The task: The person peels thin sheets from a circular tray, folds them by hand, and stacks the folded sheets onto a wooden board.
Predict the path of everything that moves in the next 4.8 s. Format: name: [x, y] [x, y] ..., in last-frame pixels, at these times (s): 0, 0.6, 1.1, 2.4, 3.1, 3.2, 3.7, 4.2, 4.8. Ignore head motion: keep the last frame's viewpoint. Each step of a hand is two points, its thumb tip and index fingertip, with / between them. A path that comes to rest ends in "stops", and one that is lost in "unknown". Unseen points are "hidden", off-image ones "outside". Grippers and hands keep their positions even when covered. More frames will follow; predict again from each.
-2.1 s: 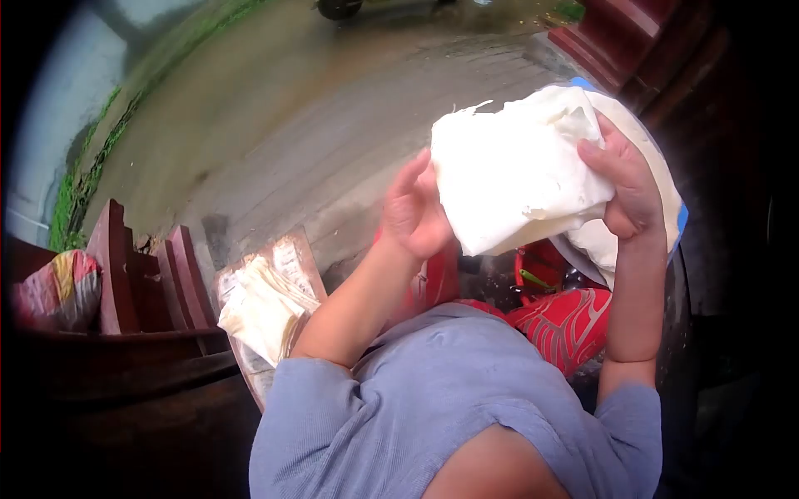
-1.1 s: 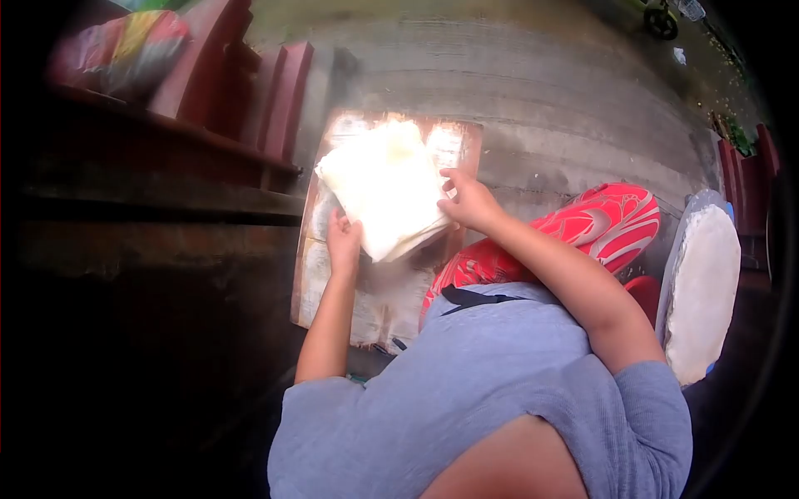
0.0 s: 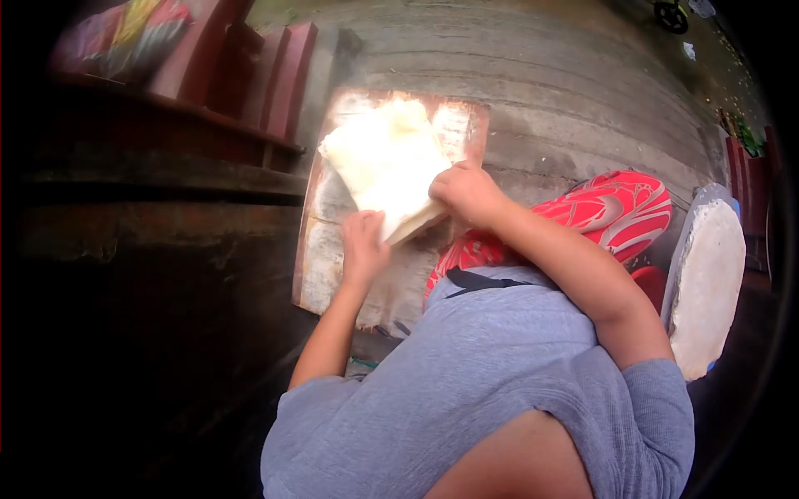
thin white pastry sheet: [388, 165] [399, 161] [475, 169] stops
left hand: [381, 240]/[382, 214] [376, 179]/[358, 158] [477, 148]/[485, 127] [655, 292]/[674, 286] [669, 280]/[671, 268] [670, 272]/[674, 262] [676, 271]/[685, 261] [674, 285]/[686, 275] [674, 284]/[690, 274]
right hand: [444, 198]/[441, 195] [458, 223]/[436, 204] [691, 260]/[695, 258] [685, 301]/[685, 300] [687, 299]/[686, 299] [688, 299]/[687, 297] [687, 282]/[687, 283] [691, 281]/[692, 283] [701, 292]/[703, 286]

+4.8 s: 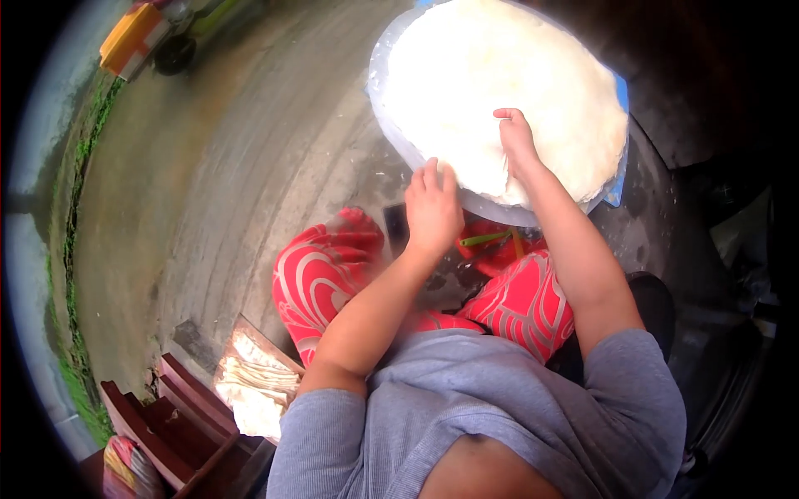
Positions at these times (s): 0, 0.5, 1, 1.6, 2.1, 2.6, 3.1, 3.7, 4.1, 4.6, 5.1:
thin white pastry sheet: [506, 100] [509, 96] [498, 92] [628, 111] [712, 173] [620, 49] [530, 178] [508, 137] [513, 142] [553, 167] [551, 47]
left hand: [449, 201]/[448, 166] [453, 204]/[462, 165] [469, 196]/[462, 162] [550, 193]/[552, 207] [619, 96]/[622, 97] outside [417, 238]/[421, 233] [409, 196]/[380, 192] [411, 194]/[403, 191] [351, 146]/[359, 135] outside
right hand: [496, 124]/[493, 114] [546, 86]/[548, 91] [435, 45]/[446, 34] [716, 88]/[704, 77] unknown

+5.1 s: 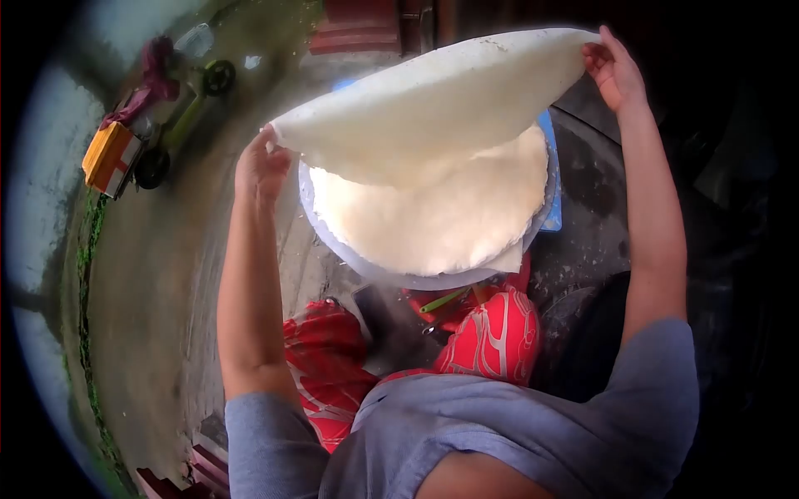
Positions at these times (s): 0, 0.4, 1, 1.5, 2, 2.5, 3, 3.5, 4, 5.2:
thin white pastry sheet: [437, 110] [448, 177] [475, 196] [504, 174] [463, 128] [494, 212] [520, 206] [438, 111] [455, 168] [483, 193]
left hand: [271, 126]/[270, 127] [322, 214]/[325, 215] [428, 265]/[420, 222] [355, 205]/[360, 194] [294, 172]/[307, 156] [393, 259]/[375, 225] [397, 272]/[415, 251] [323, 129]/[326, 125] [339, 210]/[351, 193] [396, 167]/[388, 151]
right hand: [603, 30]/[595, 36] [587, 180]/[584, 185] [578, 203]/[566, 203] [633, 116]/[620, 111] [588, 128]/[576, 115] [600, 222]/[598, 212] [640, 173]/[624, 161] [568, 22]/[547, 28] [585, 176]/[571, 172] [588, 220]/[586, 215]

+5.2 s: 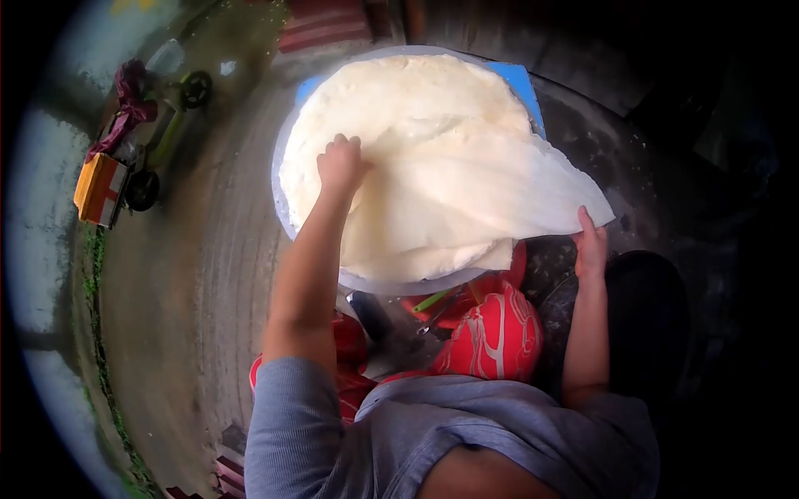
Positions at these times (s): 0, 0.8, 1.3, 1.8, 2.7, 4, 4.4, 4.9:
thin white pastry sheet: [462, 187] [488, 195] [499, 184] [482, 185] [419, 194] [471, 176] [476, 179] [470, 183]
left hand: [366, 168]/[356, 152] [464, 139]/[469, 130] [474, 125]/[471, 114] [524, 262]/[521, 218] [358, 237]/[356, 249] [482, 240]/[482, 224] [467, 232]/[459, 206] [454, 195]/[447, 166]
right hand: [583, 207]/[581, 199] [579, 217]/[575, 203] [593, 216]/[574, 202] [589, 194]/[568, 180] [424, 218]/[418, 184] [489, 211]/[496, 171] [493, 212]/[491, 187] [497, 195]/[517, 168]

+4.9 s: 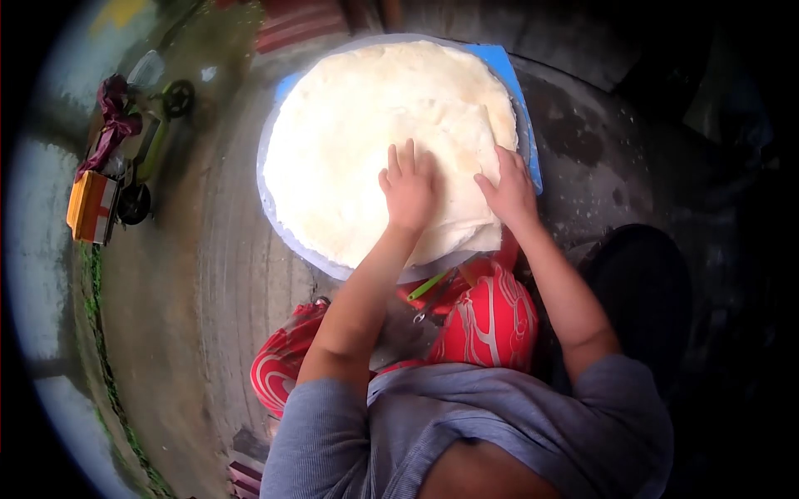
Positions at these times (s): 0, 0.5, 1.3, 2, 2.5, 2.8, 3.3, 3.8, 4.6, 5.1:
thin white pastry sheet: [449, 165] [356, 221] outside [315, 491] [315, 484] [311, 489] [290, 463] stops
left hand: [436, 179]/[428, 150] [292, 251]/[308, 213] outside outside/[318, 497] [330, 495]/[321, 495] [302, 496]/[290, 495] [282, 474]/[269, 471] [242, 405]/[231, 393] [302, 385]/[288, 363] [308, 386]/[292, 365]
right hand: [481, 176]/[499, 147] [384, 211]/[382, 159] outside [311, 487]/[290, 481] [317, 476]/[296, 475] [319, 479]/[303, 476] [301, 483]/[294, 479] [579, 369]/[578, 356] [606, 399]/[611, 387] [629, 417]/[638, 397]

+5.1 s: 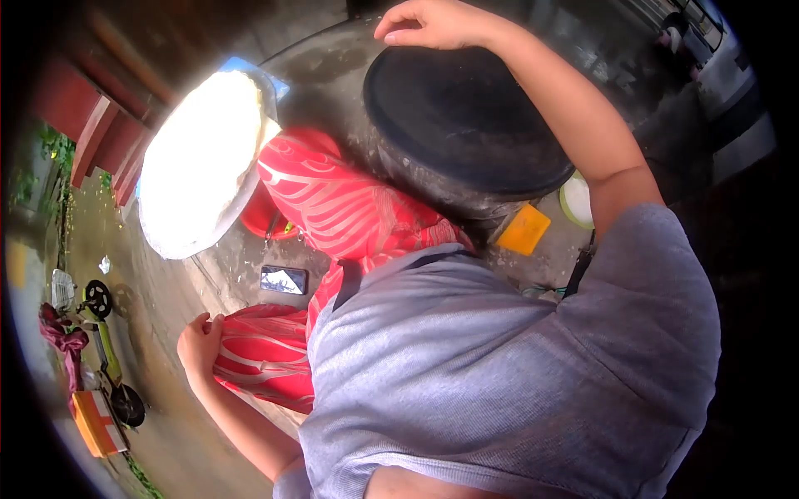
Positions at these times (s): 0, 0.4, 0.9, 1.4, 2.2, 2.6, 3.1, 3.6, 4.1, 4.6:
left hand: [218, 318]/[205, 316] [218, 318]/[205, 316] [218, 317]/[205, 317] [218, 318]/[208, 318] [210, 330]/[193, 328] [207, 322]/[189, 316] [198, 269]/[188, 254] [189, 197]/[189, 205] [164, 165]/[170, 162] [186, 210]/[192, 210]
right hand: [388, 43]/[381, 37] [369, 48]/[365, 47] [339, 65]/[340, 62] [373, 72]/[367, 69] [213, 209]/[212, 206] [212, 200]/[212, 202] [204, 197]/[205, 193] [186, 166]/[190, 163] [193, 204]/[199, 209] [231, 94]/[235, 103]

